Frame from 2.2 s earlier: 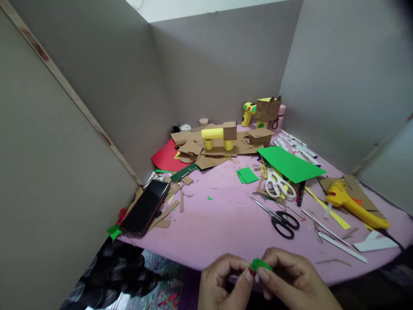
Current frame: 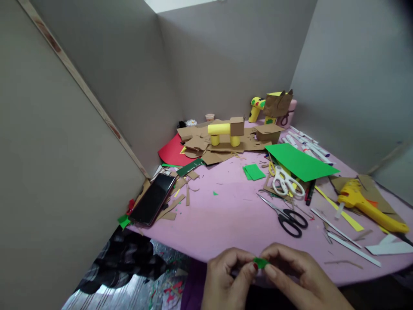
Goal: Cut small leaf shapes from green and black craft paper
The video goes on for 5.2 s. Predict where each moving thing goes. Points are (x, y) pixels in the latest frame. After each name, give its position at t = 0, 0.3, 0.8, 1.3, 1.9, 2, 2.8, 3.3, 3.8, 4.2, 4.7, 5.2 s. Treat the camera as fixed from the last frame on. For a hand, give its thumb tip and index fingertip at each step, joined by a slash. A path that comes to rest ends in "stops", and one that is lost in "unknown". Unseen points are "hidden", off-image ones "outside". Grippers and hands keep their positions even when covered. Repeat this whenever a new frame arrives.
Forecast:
small folded green paper piece: (261, 263) (262, 263) (263, 262) (264, 261) (262, 259) (262, 261) (263, 260) (263, 258) (263, 259) (258, 260) (261, 257) (263, 254)
left hand: (255, 265)/(261, 270) (259, 267)/(264, 272) (261, 272)/(266, 287) (253, 263)/(263, 277) (251, 271)/(259, 269) (251, 270)/(259, 271) (254, 266)/(260, 279) (253, 263)/(257, 276) (254, 260)/(256, 276) (253, 259)/(255, 276) (256, 259)/(255, 280) (256, 262)/(262, 278)
right hand: (262, 265)/(260, 275) (264, 265)/(265, 280) (265, 266)/(270, 285) (270, 256)/(275, 275) (267, 255)/(271, 274) (266, 255)/(271, 274) (261, 261)/(274, 284) (259, 260)/(266, 278) (259, 262)/(271, 281) (261, 260)/(263, 277) (268, 255)/(259, 255) (262, 251)/(269, 275)

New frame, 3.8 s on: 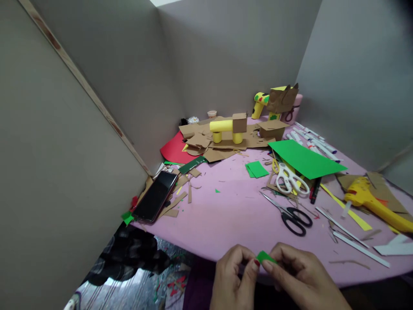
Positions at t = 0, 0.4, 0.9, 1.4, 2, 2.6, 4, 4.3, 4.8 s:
small folded green paper piece: (265, 257) (260, 258) (263, 256) (264, 252) (258, 255) (256, 263) hidden hidden (258, 213)
left hand: (256, 258)/(257, 274) (254, 257)/(257, 274) (258, 257)/(256, 278) (258, 260)/(264, 275) (259, 255)/(259, 262) (252, 250)/(251, 266) (254, 219)/(252, 224) (253, 220)/(251, 222) (252, 216)/(255, 224)
right hand: (261, 260)/(272, 279) (262, 258)/(265, 275) (269, 253)/(260, 253) (263, 249)/(271, 274) (259, 260)/(263, 280) (257, 264)/(263, 281) (258, 215)/(259, 226) stops

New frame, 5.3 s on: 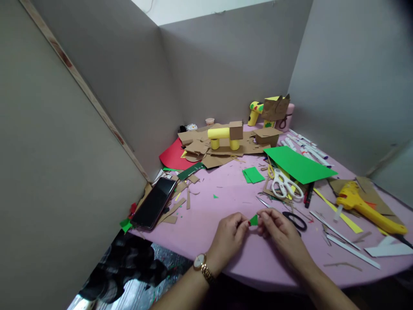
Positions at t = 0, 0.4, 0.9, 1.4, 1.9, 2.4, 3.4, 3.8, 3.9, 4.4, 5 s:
small folded green paper piece: (254, 220) (256, 225) (253, 219) (253, 220) (258, 217) (248, 230) (251, 222) (256, 224) (256, 223) (258, 222) (256, 219)
left hand: (247, 222)/(251, 231) (250, 226)/(254, 235) (249, 223)/(250, 232) (249, 226)/(252, 233) (244, 218)/(243, 227) (248, 223)/(245, 232) (252, 229)/(252, 223) (256, 236)/(255, 223) (256, 235)/(256, 222) (252, 231)/(254, 239) (249, 226)/(250, 236)
right hand: (259, 215)/(257, 222) (258, 219)/(257, 230) (255, 220)/(257, 235) (254, 223)/(256, 234) (257, 221)/(258, 231) (250, 230)/(247, 235) (254, 224)/(254, 233) (254, 227)/(255, 237) (254, 227)/(254, 235) (254, 224)/(255, 234) (253, 222)/(257, 235)

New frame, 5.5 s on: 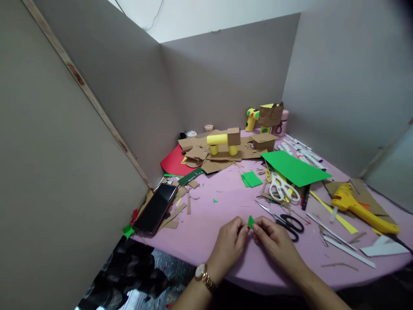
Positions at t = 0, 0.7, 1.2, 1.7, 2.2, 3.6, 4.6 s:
left hand: (248, 227)/(248, 237) (242, 220)/(245, 228) (247, 226)/(248, 222) (245, 222)/(247, 232) (248, 226)/(250, 236) (249, 231)/(251, 235) (250, 231)/(252, 240)

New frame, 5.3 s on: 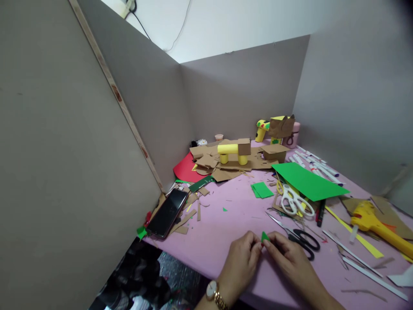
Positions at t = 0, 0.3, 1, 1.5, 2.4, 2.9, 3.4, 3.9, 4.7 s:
small folded green paper piece: (265, 237) (264, 236) (263, 237) (261, 239) (258, 240) (260, 242) (261, 246) (263, 248) (266, 251)
left hand: (260, 244)/(263, 253) (259, 245)/(263, 252) (257, 241)/(260, 253) (258, 239)/(261, 248) (256, 238)/(254, 244) (257, 240)/(258, 239) (260, 243)/(261, 243) (263, 245)/(265, 254) (264, 246)/(254, 245)
right hand: (263, 241)/(262, 251) (263, 242)/(263, 250) (265, 240)/(265, 252) (264, 242)/(266, 255) (260, 245)/(265, 261) (264, 246)/(262, 257) (264, 248)/(265, 262) (267, 250)/(270, 263) (268, 252)/(274, 268)

